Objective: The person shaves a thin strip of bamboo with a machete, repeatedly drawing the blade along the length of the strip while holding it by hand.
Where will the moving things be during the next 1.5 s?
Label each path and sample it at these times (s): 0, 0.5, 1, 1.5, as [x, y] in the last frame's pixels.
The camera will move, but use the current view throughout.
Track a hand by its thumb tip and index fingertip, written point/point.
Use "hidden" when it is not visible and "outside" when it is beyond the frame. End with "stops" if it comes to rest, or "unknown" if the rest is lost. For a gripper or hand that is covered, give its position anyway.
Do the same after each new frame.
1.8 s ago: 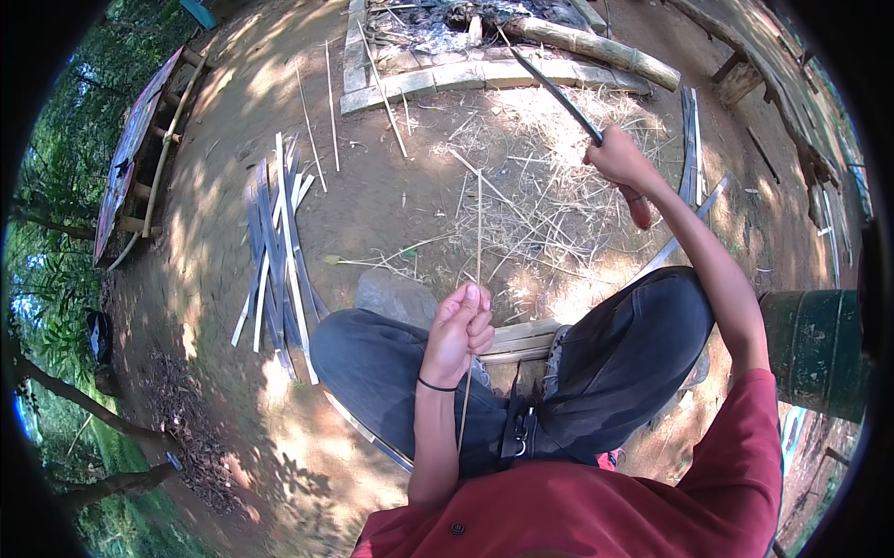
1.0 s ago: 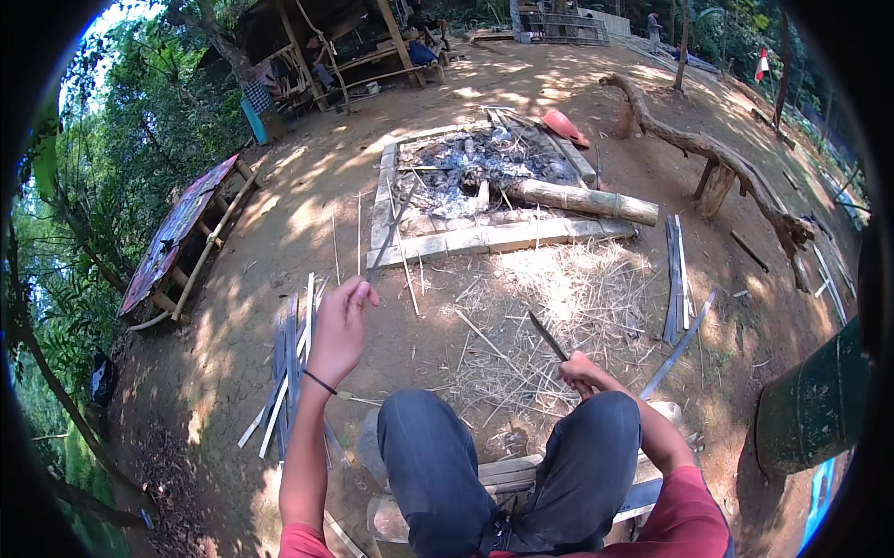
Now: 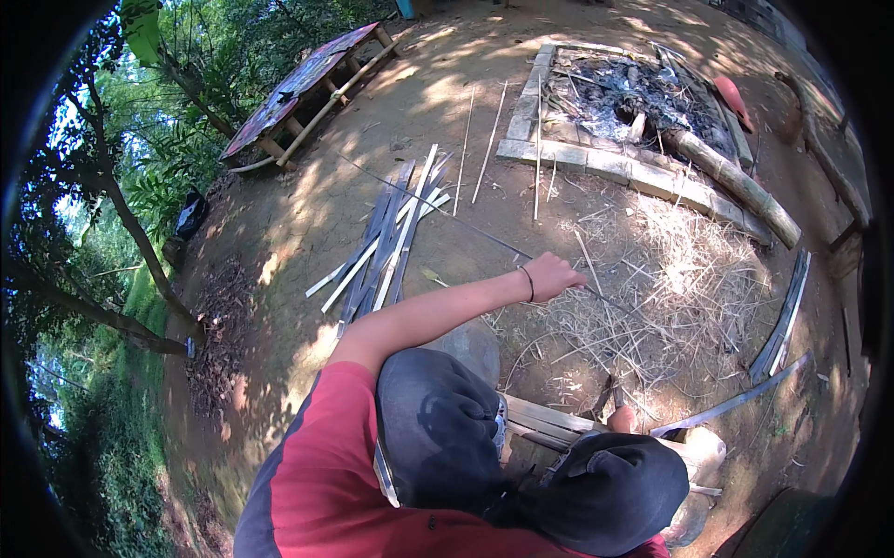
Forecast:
long thin bamboo strip: [475, 230] [498, 217] [466, 165] [543, 206]
left hand: [567, 284]/[577, 284] [571, 266]/[579, 266] [612, 232]/[606, 200] [512, 201]/[514, 198]
right hand: [612, 417]/[619, 416] [657, 280]/[673, 261] [645, 252]/[633, 248] [697, 273]/[684, 268]

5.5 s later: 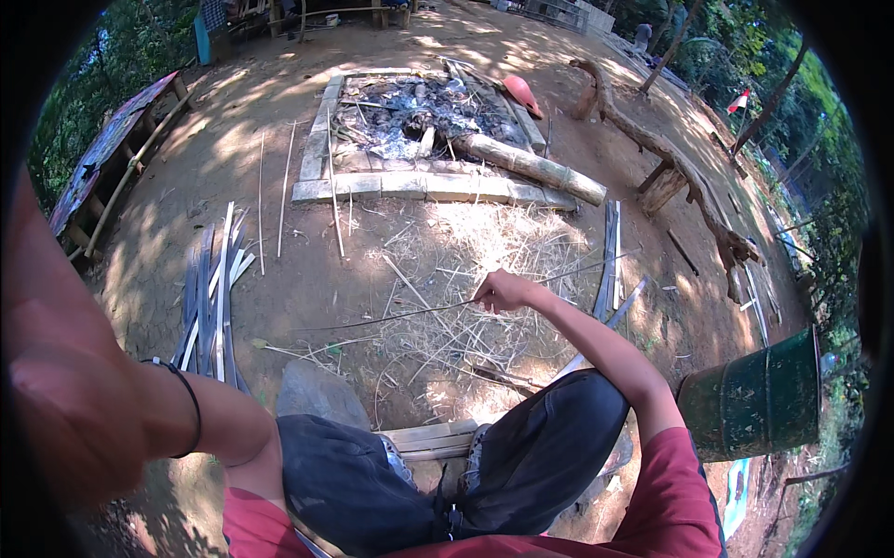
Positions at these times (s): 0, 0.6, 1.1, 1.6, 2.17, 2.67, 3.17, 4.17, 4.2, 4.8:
long thin bamboo strip: [468, 303] [464, 299] [448, 261] [425, 235] [349, 266] [290, 278] [293, 300] [284, 318] [283, 319] [267, 349]
right hand: [490, 298]/[479, 302] [488, 297]/[478, 300] [495, 265]/[477, 264] [532, 247]/[511, 242] [522, 317]/[521, 298] [533, 383]/[536, 374] [529, 387]/[531, 384] [526, 397]/[525, 391] stops

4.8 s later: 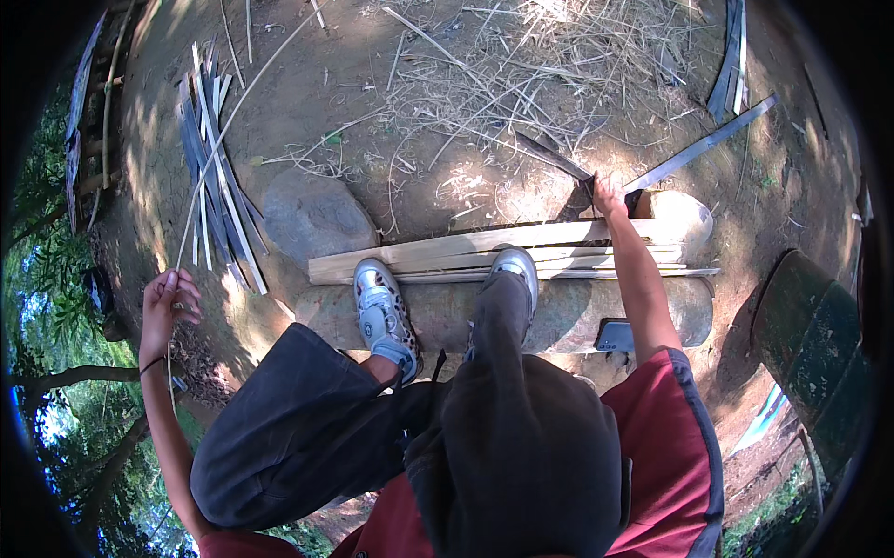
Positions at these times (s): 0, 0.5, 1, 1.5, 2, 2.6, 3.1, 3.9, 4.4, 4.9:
machete with reddish wooden handle: [573, 170] [565, 153] [571, 175] [482, 127] [437, 124] [490, 188] [520, 182] hidden [173, 84] [199, 112]
long thin bamboo strip: [189, 220] [238, 188] [343, 179] [380, 183] [362, 173] [328, 165] [310, 156] [101, 100] [167, 93] [219, 207]
left hand: [173, 271]/[188, 280] [211, 234]/[224, 251] [303, 231]/[318, 248] [325, 263]/[334, 288] [330, 226]/[349, 238] [300, 213]/[313, 230] [296, 181]/[295, 213] [99, 86]/[107, 99] [161, 120]/[184, 111] [206, 134]/[204, 177]
right hand: [599, 196]/[596, 179] [584, 173]/[592, 171] [539, 198]/[525, 188] [428, 156]/[422, 155] [376, 159]/[378, 160] [480, 204]/[464, 198] [514, 193]/[496, 182] unknown

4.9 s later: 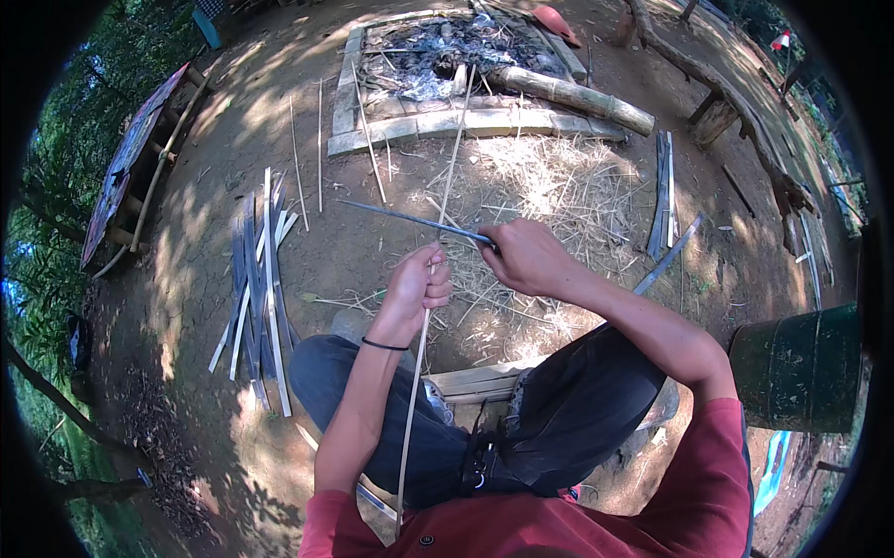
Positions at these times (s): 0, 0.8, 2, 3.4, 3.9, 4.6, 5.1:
machete with reddish wooden handle: [454, 230] [430, 238] [409, 221] [409, 214] [416, 240] [478, 155] [413, 250]
long thin bamboo strip: [432, 279] [423, 280] [410, 258] [407, 258] [413, 271] [417, 268] [411, 276]
left hand: [435, 242]/[435, 260] [430, 238]/[438, 259] [407, 224]/[414, 249] [404, 223]/[423, 247] [415, 240]/[425, 266] [419, 254]/[429, 281] [416, 250]/[425, 278]
right hand: [484, 249]/[491, 247] [481, 254]/[488, 245] [456, 243]/[473, 237] [457, 237]/[476, 236] [477, 240]/[485, 241] [491, 180]/[503, 192] [476, 247]/[483, 247]

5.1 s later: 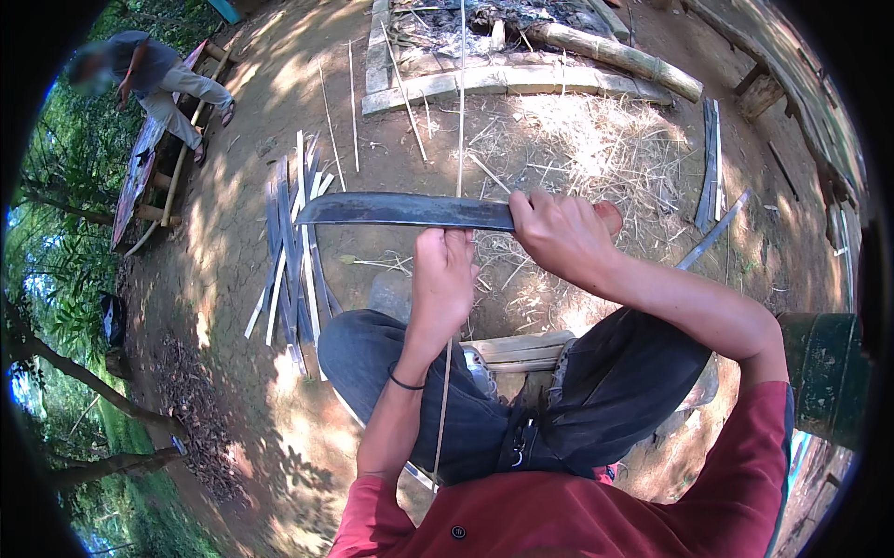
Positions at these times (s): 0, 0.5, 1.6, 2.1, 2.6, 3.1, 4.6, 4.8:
machete with reddish wooden handle: [458, 213] [511, 119] [519, 130] [606, 106] [479, 205] [460, 213] [467, 206] [486, 167]
long thin bamboo strip: [457, 244] [487, 249] [502, 246] [524, 247] [481, 236] [456, 243] [471, 244] [475, 236]
left hand: [462, 214]/[472, 246] [489, 240]/[494, 271] [502, 253]/[513, 284] [516, 257]/[530, 289] [486, 229]/[501, 257] [459, 210]/[469, 233] [478, 213]/[488, 230] [484, 206]/[491, 225]
right hand: [529, 211]/[536, 212] [544, 149]/[561, 155] [514, 176]/[538, 205] [581, 124]/[563, 147] [541, 205]/[559, 212] [520, 208]/[540, 209] [526, 202]/[539, 204] [535, 178]/[548, 185]

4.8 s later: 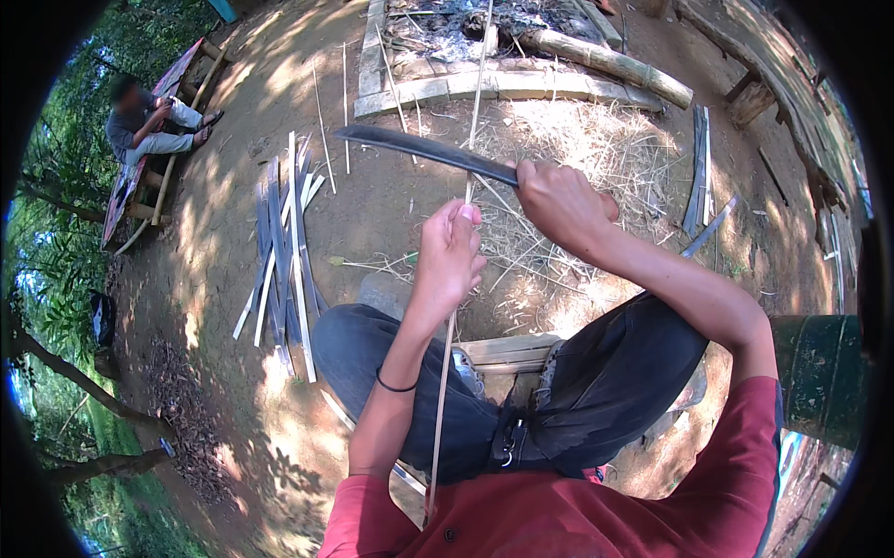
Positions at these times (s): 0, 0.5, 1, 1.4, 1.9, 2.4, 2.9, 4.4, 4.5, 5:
machete with reddish wooden handle: [475, 165] [479, 141] [483, 138] [484, 123] [439, 163] [567, 74] [434, 171] [446, 142] [447, 170] [439, 175]
long thin bamboo strip: [464, 230] [451, 210] [428, 195] [452, 193] [432, 193] [429, 205] [436, 206] [421, 221] stops
left hand: [472, 201]/[480, 220] [460, 194]/[475, 209] [438, 160]/[456, 167] [464, 185]/[482, 189] [442, 177]/[455, 196] [434, 192]/[460, 197] [441, 191]/[462, 209] [413, 185]/[427, 215] [419, 185]/[430, 219] [419, 199]/[425, 231]
right hand: [523, 175]/[536, 181] [529, 171]/[543, 171] [527, 170]/[539, 174] [544, 143]/[550, 147] [497, 150]/[519, 157] [563, 99]/[582, 132] [492, 181]/[519, 176] [491, 175]/[516, 170] [494, 182]/[523, 176] [481, 190]/[511, 186]

